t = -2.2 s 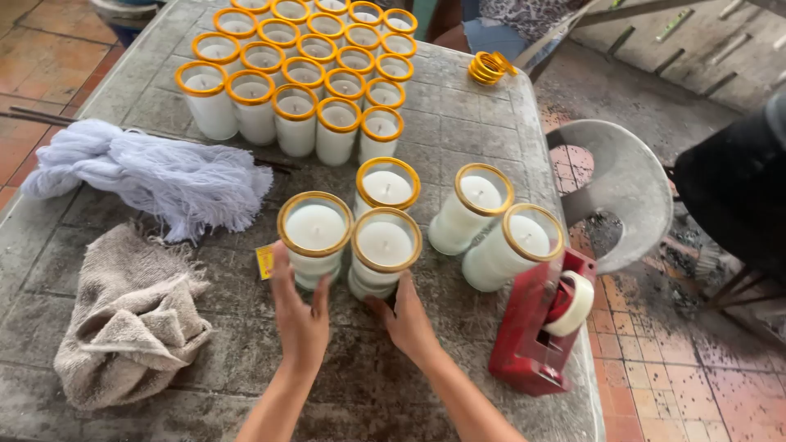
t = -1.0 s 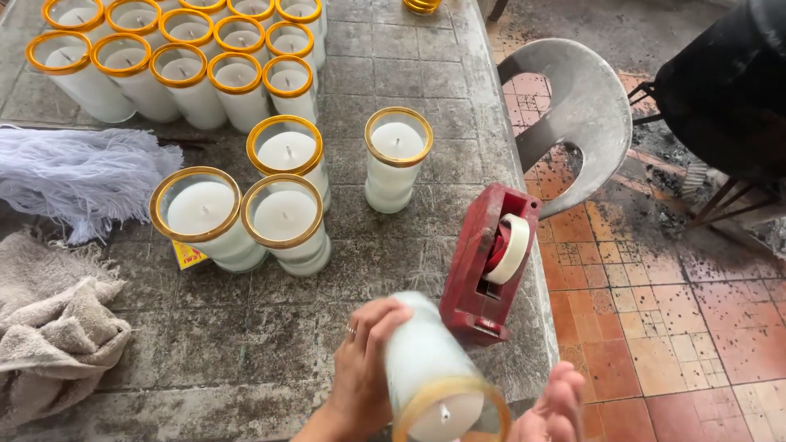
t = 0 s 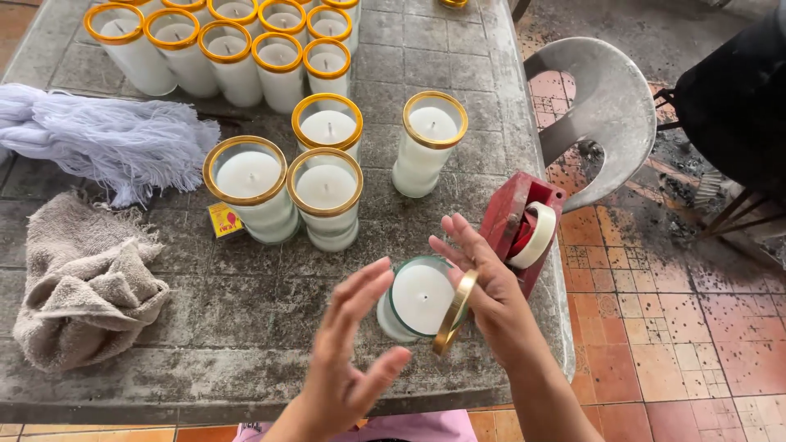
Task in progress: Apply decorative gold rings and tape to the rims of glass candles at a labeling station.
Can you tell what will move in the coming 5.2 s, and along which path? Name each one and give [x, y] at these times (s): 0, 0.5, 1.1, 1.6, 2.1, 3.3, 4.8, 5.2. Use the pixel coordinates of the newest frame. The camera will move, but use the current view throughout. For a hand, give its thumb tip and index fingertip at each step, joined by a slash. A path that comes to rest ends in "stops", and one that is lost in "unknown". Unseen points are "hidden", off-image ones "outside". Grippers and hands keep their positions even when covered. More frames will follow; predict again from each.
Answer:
gold rim ring: [456, 312] [432, 294] [423, 294] [424, 292] [428, 283] [431, 293] [431, 293] [418, 292]
small piece of clear tape: hidden hidden hidden hidden hidden hidden [440, 403] [386, 359]
left hand: [404, 347]/[386, 277] [397, 322]/[379, 255] [394, 300]/[389, 246] [400, 294]/[390, 242] [391, 280]/[386, 230] [531, 298]/[510, 261] [430, 421]/[429, 414] [388, 367]/[384, 363]
right hand: [452, 271]/[454, 219] [422, 277]/[397, 211] [421, 271]/[395, 244] [436, 260]/[404, 242] [413, 339]/[442, 240] [526, 321]/[561, 277] [462, 409]/[475, 387] [397, 380]/[378, 286]

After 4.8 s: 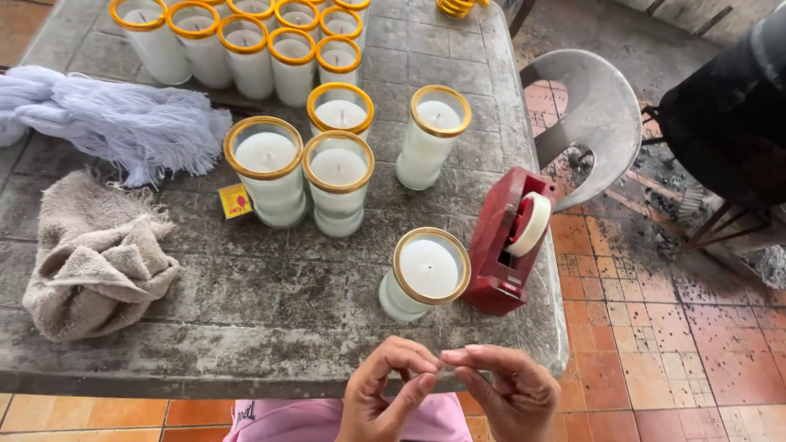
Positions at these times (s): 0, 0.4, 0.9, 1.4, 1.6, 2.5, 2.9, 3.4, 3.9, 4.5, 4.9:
small piece of clear tape: [440, 366] [390, 322] [391, 304] [392, 301] hidden hidden hidden hidden hidden hidden hidden
left hand: [431, 377]/[430, 372] [392, 330]/[388, 326] [392, 311]/[389, 308] [390, 304]/[386, 301] [358, 286]/[346, 274] [415, 300]/[414, 224] [415, 298]/[413, 225] [468, 369]/[443, 306] [522, 272]/[508, 234] [518, 312]/[479, 265] [499, 342]/[483, 286]
right hand: [460, 376]/[473, 354] [401, 338]/[384, 254] [389, 349]/[377, 263] [396, 311]/[377, 263] [400, 306]/[378, 263] [428, 302]/[445, 229] [448, 300]/[448, 224] [465, 331]/[547, 294] [506, 297]/[544, 259] [512, 299]/[515, 284] [523, 333]/[536, 290]

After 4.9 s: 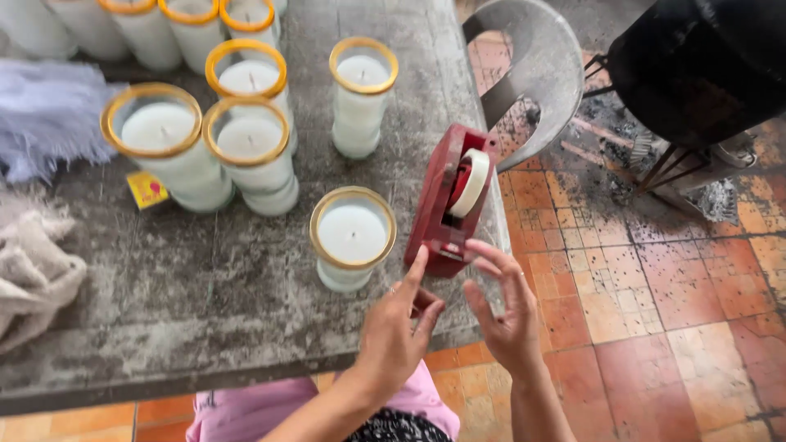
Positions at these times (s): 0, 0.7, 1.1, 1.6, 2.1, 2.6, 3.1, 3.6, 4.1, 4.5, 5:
white candle in glass jar: [350, 238] [350, 238] [341, 246] [344, 238] [330, 241] [330, 241] [330, 241] [342, 233] [348, 231] [350, 231] [354, 233]
gold rim ring: [352, 227] [352, 227] [347, 233] [353, 225] [312, 229] [326, 230] [341, 228] [344, 230] [348, 225] stops
small piece of clear tape: hidden [256, 321] [221, 326] [254, 320] [278, 313] [319, 276] hidden hidden hidden hidden hidden
left hand: [438, 301]/[419, 247] [249, 333]/[251, 330] [215, 333]/[214, 336] [249, 328]/[246, 329] [275, 315]/[267, 316] [319, 279]/[314, 278] [291, 264]/[294, 272] [356, 285]/[326, 191] [343, 269]/[339, 186] [328, 265]/[341, 188] [355, 286]/[300, 167]
right hand: [458, 291]/[469, 245] [301, 285]/[383, 219] [324, 296]/[380, 169] [321, 278]/[399, 175] [313, 334]/[291, 211] [326, 325]/[294, 223] [341, 271]/[300, 223] [339, 318]/[305, 226] [338, 290]/[307, 222] [336, 268]/[310, 228] [360, 280]/[383, 187]

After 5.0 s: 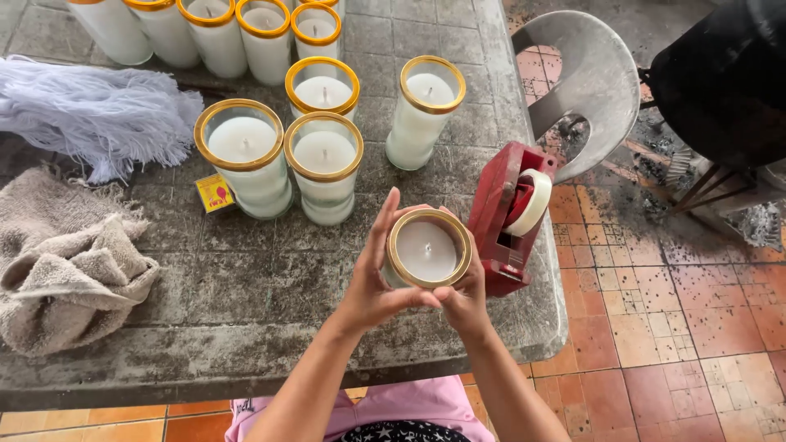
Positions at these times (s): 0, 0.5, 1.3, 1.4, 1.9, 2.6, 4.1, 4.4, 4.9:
small piece of clear tape: hidden hidden hidden hidden hidden [518, 282] [381, 314] [389, 295] [387, 289]
left hand: [440, 308]/[389, 189] [401, 289]/[383, 198] [373, 325]/[367, 257] [374, 324]/[368, 256] [523, 311]/[539, 277] [525, 295]/[505, 253] [378, 318]/[370, 316] [387, 297]/[382, 298] [386, 290]/[381, 293]
right hand: [441, 301]/[457, 208] [463, 279]/[453, 215] [386, 280]/[493, 239] [386, 280]/[493, 238] [514, 299]/[593, 264] [519, 285]/[522, 270] [410, 365]/[398, 231] [397, 369]/[381, 249] [392, 317]/[381, 249]

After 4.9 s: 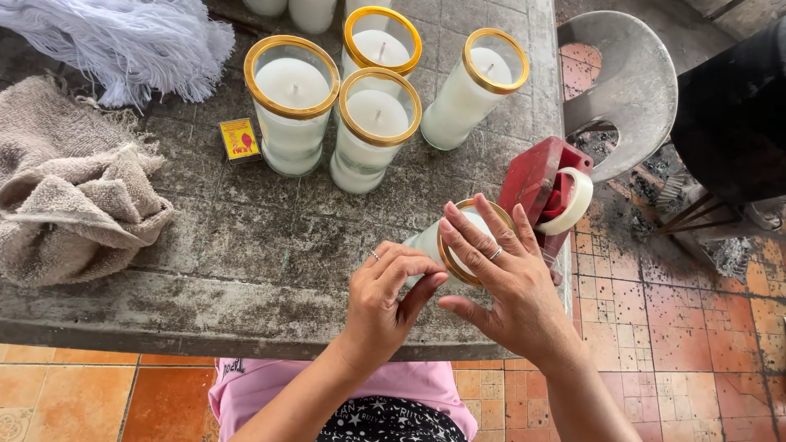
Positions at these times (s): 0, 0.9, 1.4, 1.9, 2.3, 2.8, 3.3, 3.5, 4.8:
white candle in glass jar: [456, 246] [465, 245] [461, 253] [465, 252] [465, 256] [474, 265] [472, 265] [468, 263] [478, 271]
gold rim ring: [476, 241] [477, 245] [477, 251] [475, 248] [476, 252] [484, 261] [479, 259] [479, 257] [490, 266]
left hand: [444, 273]/[437, 274] [464, 297]/[479, 196] [450, 279]/[476, 209] [460, 301]/[463, 197] [453, 291]/[457, 216] [464, 302]/[444, 227] [461, 306]/[436, 256] [404, 250]/[413, 201] [468, 307]/[435, 249]
right hand: [439, 301]/[439, 228] [440, 330]/[444, 237] [454, 290]/[443, 248] [438, 300]/[513, 208] [447, 305]/[497, 207] [458, 309]/[531, 253] [461, 293]/[506, 280] [435, 335]/[513, 324] [468, 305]/[557, 232]

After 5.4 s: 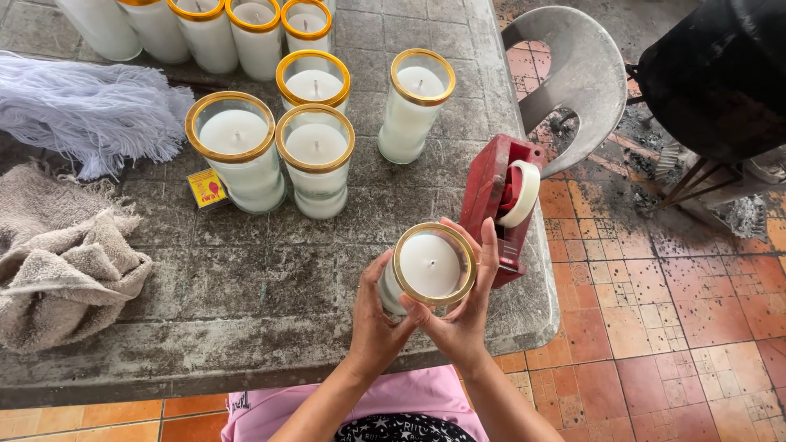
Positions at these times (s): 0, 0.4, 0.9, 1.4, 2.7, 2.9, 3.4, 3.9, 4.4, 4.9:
small piece of clear tape: hidden hidden hidden hidden hidden hidden [539, 235] [494, 261] [492, 312] [385, 344]
left hand: [426, 303]/[388, 256] [423, 306]/[389, 254] [422, 308]/[389, 254] [422, 325]/[395, 249] [501, 374]/[516, 347] [522, 285]/[522, 247] [538, 247]/[523, 219] [500, 272]/[480, 239] [483, 326]/[494, 291] [376, 353]/[376, 354]
right hand: [405, 298]/[490, 223] [411, 301]/[488, 222] [413, 305]/[486, 218] [414, 309]/[490, 217] [452, 291]/[464, 264] [515, 291]/[561, 261] [517, 262]/[544, 228] [510, 268]/[510, 253] [498, 343]/[513, 295] [424, 357]/[451, 330]

